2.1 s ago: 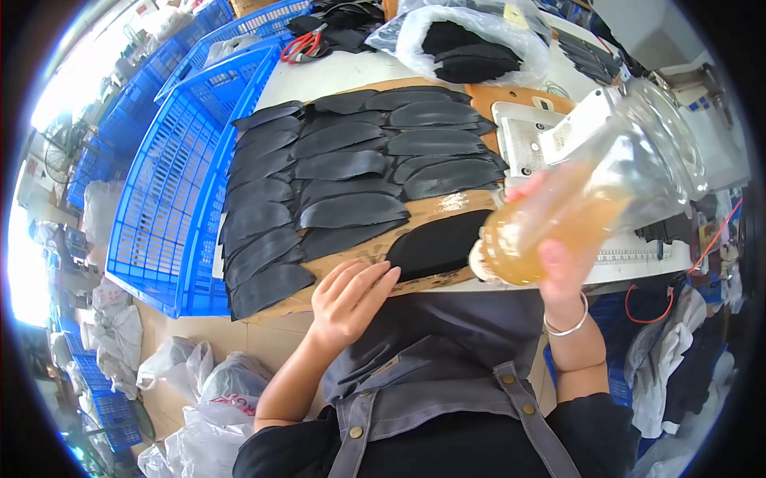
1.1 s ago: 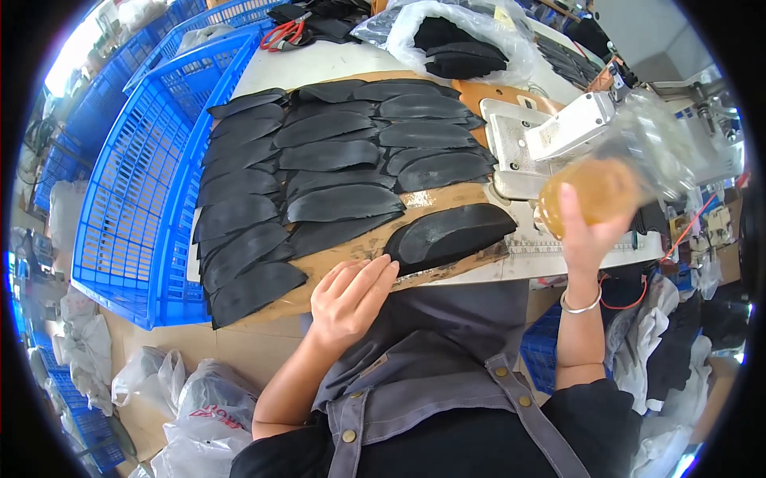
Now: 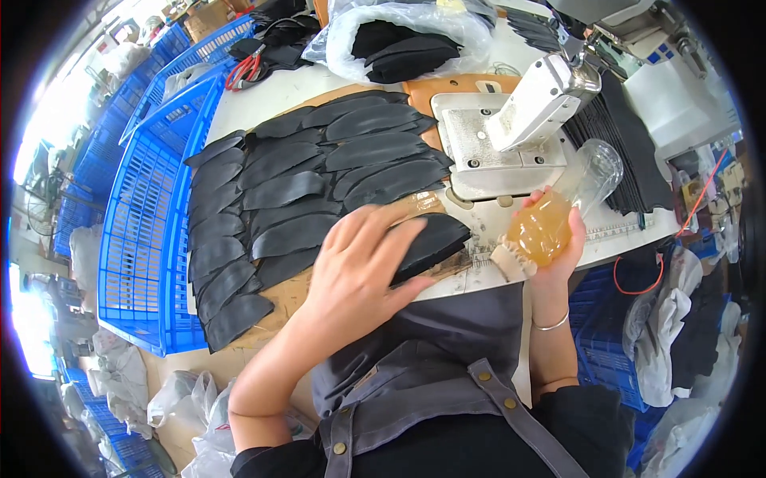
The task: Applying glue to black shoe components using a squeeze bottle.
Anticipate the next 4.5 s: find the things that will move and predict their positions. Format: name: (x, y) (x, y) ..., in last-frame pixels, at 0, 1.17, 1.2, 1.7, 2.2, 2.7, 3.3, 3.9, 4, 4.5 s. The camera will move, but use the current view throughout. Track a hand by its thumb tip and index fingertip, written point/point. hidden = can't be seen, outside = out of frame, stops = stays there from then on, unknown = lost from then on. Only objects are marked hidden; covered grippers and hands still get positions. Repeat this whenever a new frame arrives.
black curved shoe piece: (425, 243) (407, 251) (406, 251) (424, 242) (359, 231) (123, 156) (228, 143) stops
left hand: (421, 273)/(408, 231) (457, 256)/(443, 238) (458, 255)/(444, 237) (448, 241)/(446, 221) (336, 211)/(327, 214) (131, 149)/(132, 153) (235, 128)/(226, 136) (225, 139)/(227, 136) (223, 137)/(226, 135) (232, 135)/(219, 142)
right hand: (577, 210)/(547, 186) (563, 219)/(538, 188) (563, 219)/(538, 189) (563, 217)/(538, 188) (566, 219)/(539, 189) (569, 221)/(544, 190) (573, 223)/(547, 192) (568, 221)/(545, 191) stops

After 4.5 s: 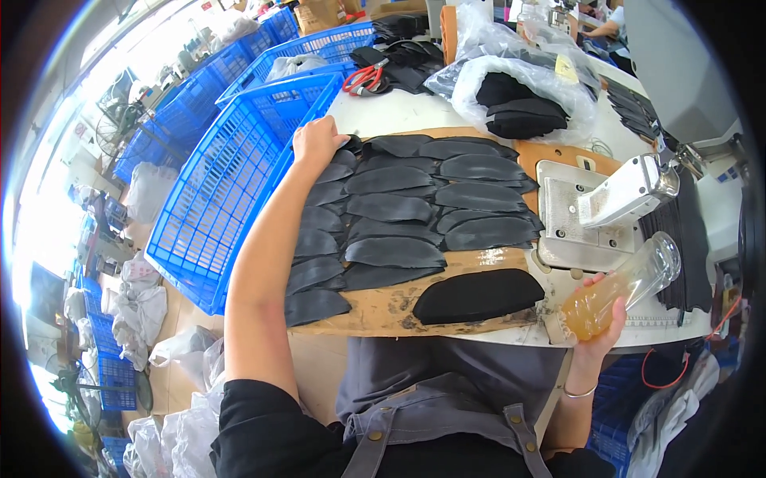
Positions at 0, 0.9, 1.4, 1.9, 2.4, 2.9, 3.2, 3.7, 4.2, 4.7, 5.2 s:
clear squeeze bottle of amber glue: (619, 288) (534, 248) (492, 231) (649, 275) (482, 280) (635, 289) (622, 289) stops
black curved shoe piece: (479, 294) (479, 294) (479, 294) (479, 294) (479, 294) (479, 294) (479, 294) (506, 287) (456, 266) (274, 143) (333, 162)
left hand: (350, 137)/(335, 137) (421, 325)/(429, 311) (419, 328)/(429, 311) (413, 326)/(425, 311) (407, 328)/(418, 318) (469, 312)/(467, 289) (521, 316)/(534, 266) (523, 299)/(524, 262) (458, 261)/(445, 251) (288, 143)/(278, 140) (351, 150)/(338, 155)
right hand: (622, 300)/(611, 273) (454, 311)/(497, 223) (430, 291)/(463, 232) (595, 278)/(644, 239) (448, 320)/(480, 254) (645, 292)/(632, 269) (627, 298)/(609, 273) (626, 298)/(607, 274) (631, 301)/(616, 273) (631, 298)/(618, 272) unknown

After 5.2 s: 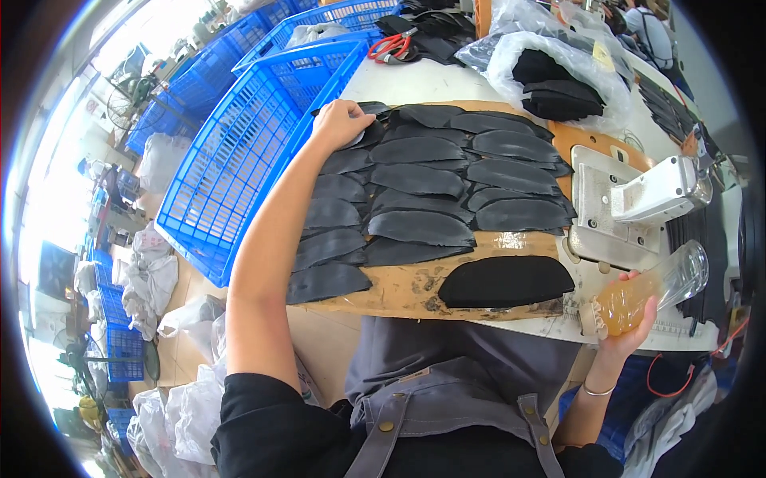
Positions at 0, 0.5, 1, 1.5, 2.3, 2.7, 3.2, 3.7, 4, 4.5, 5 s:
clear squeeze bottle of amber glue: (648, 291) (648, 292) (617, 251) (527, 221) (678, 266) (505, 263) (640, 279) (639, 279) (638, 281) (637, 290) (615, 281)
black curved shoe piece: (506, 281) (506, 281) (506, 281) (506, 281) (506, 281) (506, 281) (506, 281) (506, 281) (510, 268) (518, 268) (298, 163)
left hand: (376, 119)/(361, 124) (362, 113)/(349, 108) (439, 309)/(453, 293) (439, 311)/(452, 292) (436, 308)/(453, 289) (425, 307)/(443, 292) (486, 300)/(483, 277) (533, 294)/(543, 247) (532, 285)/(540, 248) (529, 267)/(522, 257) (290, 172)/(284, 177)

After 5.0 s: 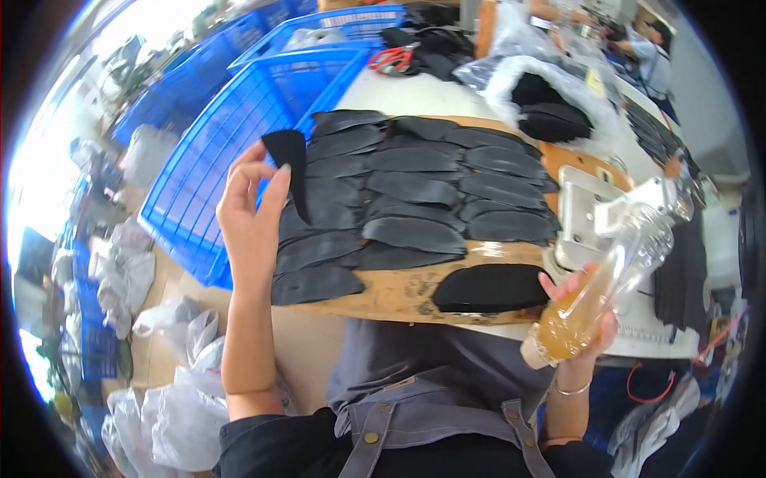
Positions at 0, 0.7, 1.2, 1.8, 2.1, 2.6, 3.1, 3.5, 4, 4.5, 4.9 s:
clear squeeze bottle of amber glue: (598, 287) (622, 300) (602, 244) (486, 212) (554, 207) (601, 262) (660, 281) (629, 295) (626, 295) (604, 291) (602, 289)
black curved shoe piece: (291, 165) (327, 189) stops
black curved shoe piece: (491, 287) (491, 287) (491, 287) (491, 287) (491, 287) (491, 287) (491, 287) (491, 287) (518, 285) (516, 279) (328, 225)
left hand: (286, 173)/(278, 178) (340, 194)/(324, 183) (430, 312)/(440, 292) (422, 313)/(435, 298) (421, 313)/(439, 295) (419, 311)/(436, 297) (426, 307)/(428, 298) (515, 313)/(537, 258) (517, 309)/(531, 263) (522, 282)/(514, 257) (301, 210)/(304, 176)
right hand: (614, 316)/(587, 261) (642, 331)/(617, 268) (542, 290)/(586, 215) (430, 289)/(476, 215) (491, 267)/(541, 214) (503, 294)/(568, 235) (613, 281)/(642, 261) (636, 296)/(619, 277) (632, 304)/(616, 276) (609, 324)/(585, 266) (620, 313)/(592, 262)

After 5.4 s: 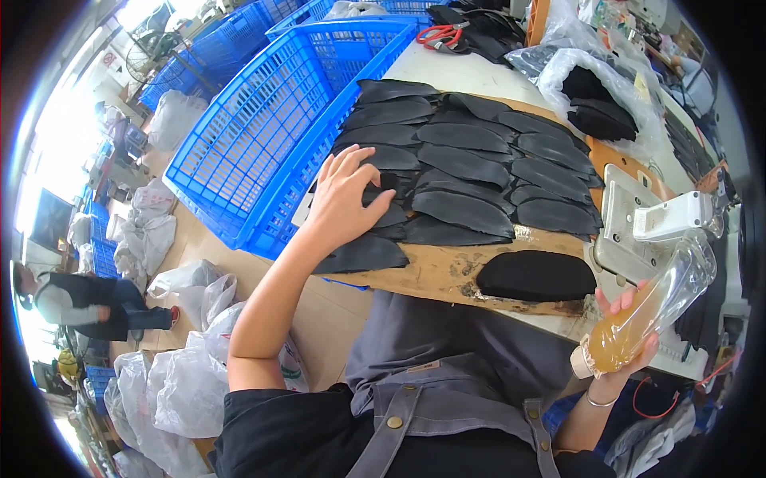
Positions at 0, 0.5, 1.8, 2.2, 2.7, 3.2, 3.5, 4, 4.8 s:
clear squeeze bottle of amber glue: (646, 308) (654, 267) (579, 249) (669, 259) (658, 301) (655, 300) (660, 308) (633, 304) (648, 303)
black curved shoe piece: (536, 275) (536, 275) (536, 275) (536, 275) (536, 275) (538, 272) (545, 266) (526, 230) (370, 216)
left hand: (385, 194)/(374, 184) (463, 292)/(488, 272) (458, 295)/(478, 283) (466, 292)/(480, 281) (554, 299)/(579, 248) (552, 294)/(575, 253) (560, 278)/(567, 249) (532, 217)/(519, 210) (382, 241)/(370, 226)
right hand: (658, 341)/(641, 276) (625, 295)/(652, 238) (518, 299)/(583, 230) (599, 276)/(637, 249) (663, 304)/(653, 284) (661, 304)/(650, 283) (665, 326)/(653, 282) (645, 338)/(623, 278) (657, 342)/(646, 268)

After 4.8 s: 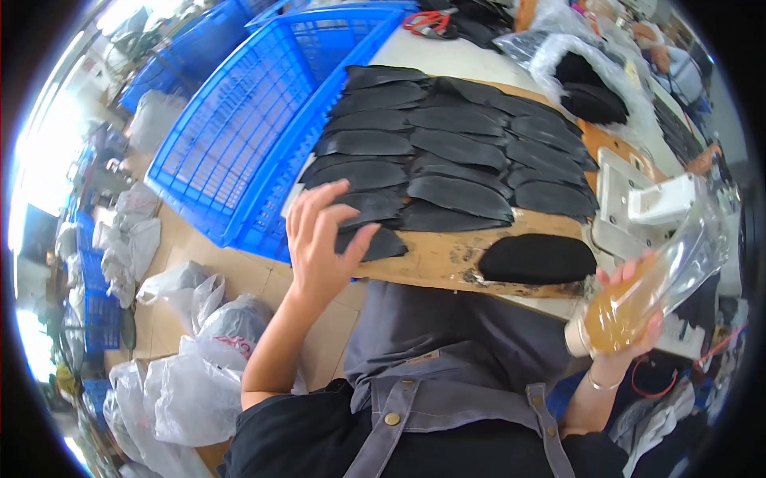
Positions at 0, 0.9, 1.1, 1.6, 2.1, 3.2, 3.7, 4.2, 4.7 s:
clear squeeze bottle of amber glue: (649, 281) (620, 190) (668, 218) (543, 237) (673, 277) (646, 277) (631, 275) (642, 278) (641, 276)
black curved shoe piece: (537, 258) (537, 258) (537, 258) (537, 258) (537, 258) (553, 252) (322, 188) (359, 242) (363, 245)
left hand: (373, 232)/(361, 217) (463, 284)/(486, 269) (462, 281)/(483, 270) (455, 285)/(471, 272) (518, 276)/(525, 254) (566, 256)/(562, 234) (327, 198)/(316, 172) (373, 263)/(361, 256) (386, 266)/(348, 247)
right hand: (661, 319)/(644, 246) (551, 236)/(604, 191) (616, 244)/(660, 221) (491, 289)/(555, 209) (667, 280)/(671, 262) (643, 316)/(626, 252) (643, 307)/(620, 247) (656, 309)/(636, 247) (652, 317)/(636, 245)

